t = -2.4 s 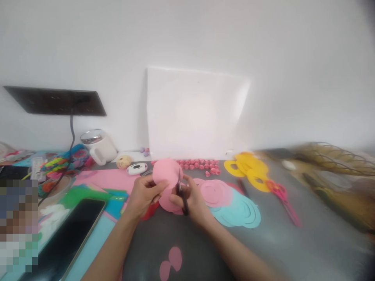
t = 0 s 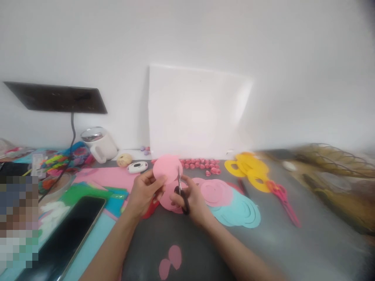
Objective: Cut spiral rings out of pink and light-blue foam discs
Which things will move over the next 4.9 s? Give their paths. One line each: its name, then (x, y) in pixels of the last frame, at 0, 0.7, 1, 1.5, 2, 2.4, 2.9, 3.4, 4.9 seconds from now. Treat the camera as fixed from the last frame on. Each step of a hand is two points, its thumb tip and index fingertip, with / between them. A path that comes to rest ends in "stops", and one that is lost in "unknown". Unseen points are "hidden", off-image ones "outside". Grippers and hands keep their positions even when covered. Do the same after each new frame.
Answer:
left hand: (168, 176)/(164, 182) (168, 180)/(162, 189) (167, 177)/(161, 185) (168, 180)/(162, 189) (168, 179)/(162, 187) (165, 175)/(164, 183) (169, 180)/(164, 189) (168, 177)/(164, 184) (166, 176)/(161, 183)

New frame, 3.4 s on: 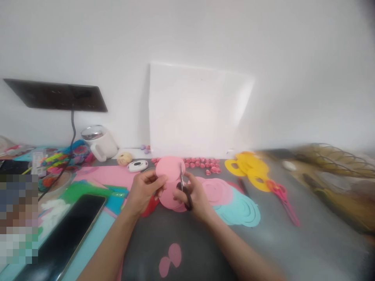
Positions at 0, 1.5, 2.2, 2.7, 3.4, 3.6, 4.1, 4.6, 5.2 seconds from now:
left hand: (168, 176)/(164, 183) (166, 175)/(162, 182) (168, 180)/(162, 190) (168, 178)/(161, 185) (169, 179)/(161, 189) (168, 179)/(162, 188) (167, 177)/(163, 181) (172, 182)/(164, 195) (169, 180)/(162, 191)
right hand: (171, 193)/(178, 176) (169, 198)/(175, 179) (167, 203)/(173, 180) stops

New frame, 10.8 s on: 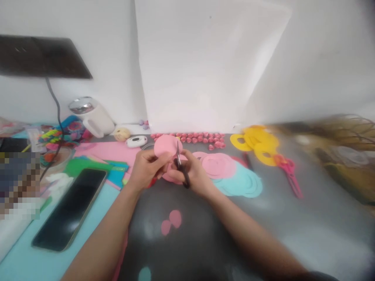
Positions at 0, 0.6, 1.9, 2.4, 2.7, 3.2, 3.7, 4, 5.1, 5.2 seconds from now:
left hand: (171, 154)/(163, 170) (170, 153)/(163, 169) (169, 153)/(162, 168) (166, 151)/(161, 163) (167, 152)/(164, 162) (168, 154)/(161, 170) (168, 154)/(160, 170) (165, 152)/(161, 165) stops

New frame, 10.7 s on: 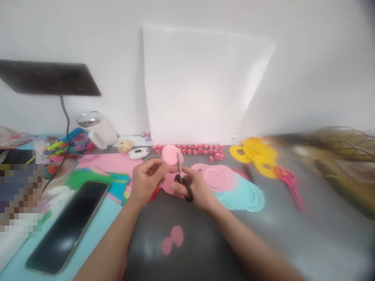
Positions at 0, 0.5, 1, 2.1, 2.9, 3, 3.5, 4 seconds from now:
left hand: (168, 164)/(166, 171) (173, 168)/(167, 182) (169, 165)/(167, 176) (171, 167)/(167, 180) (169, 164)/(166, 176) (168, 164)/(166, 176) (168, 165)/(167, 175) (168, 163)/(166, 173)
right hand: (167, 187)/(168, 173) (166, 194)/(172, 181) (168, 192)/(168, 177) (167, 192)/(170, 179) stops

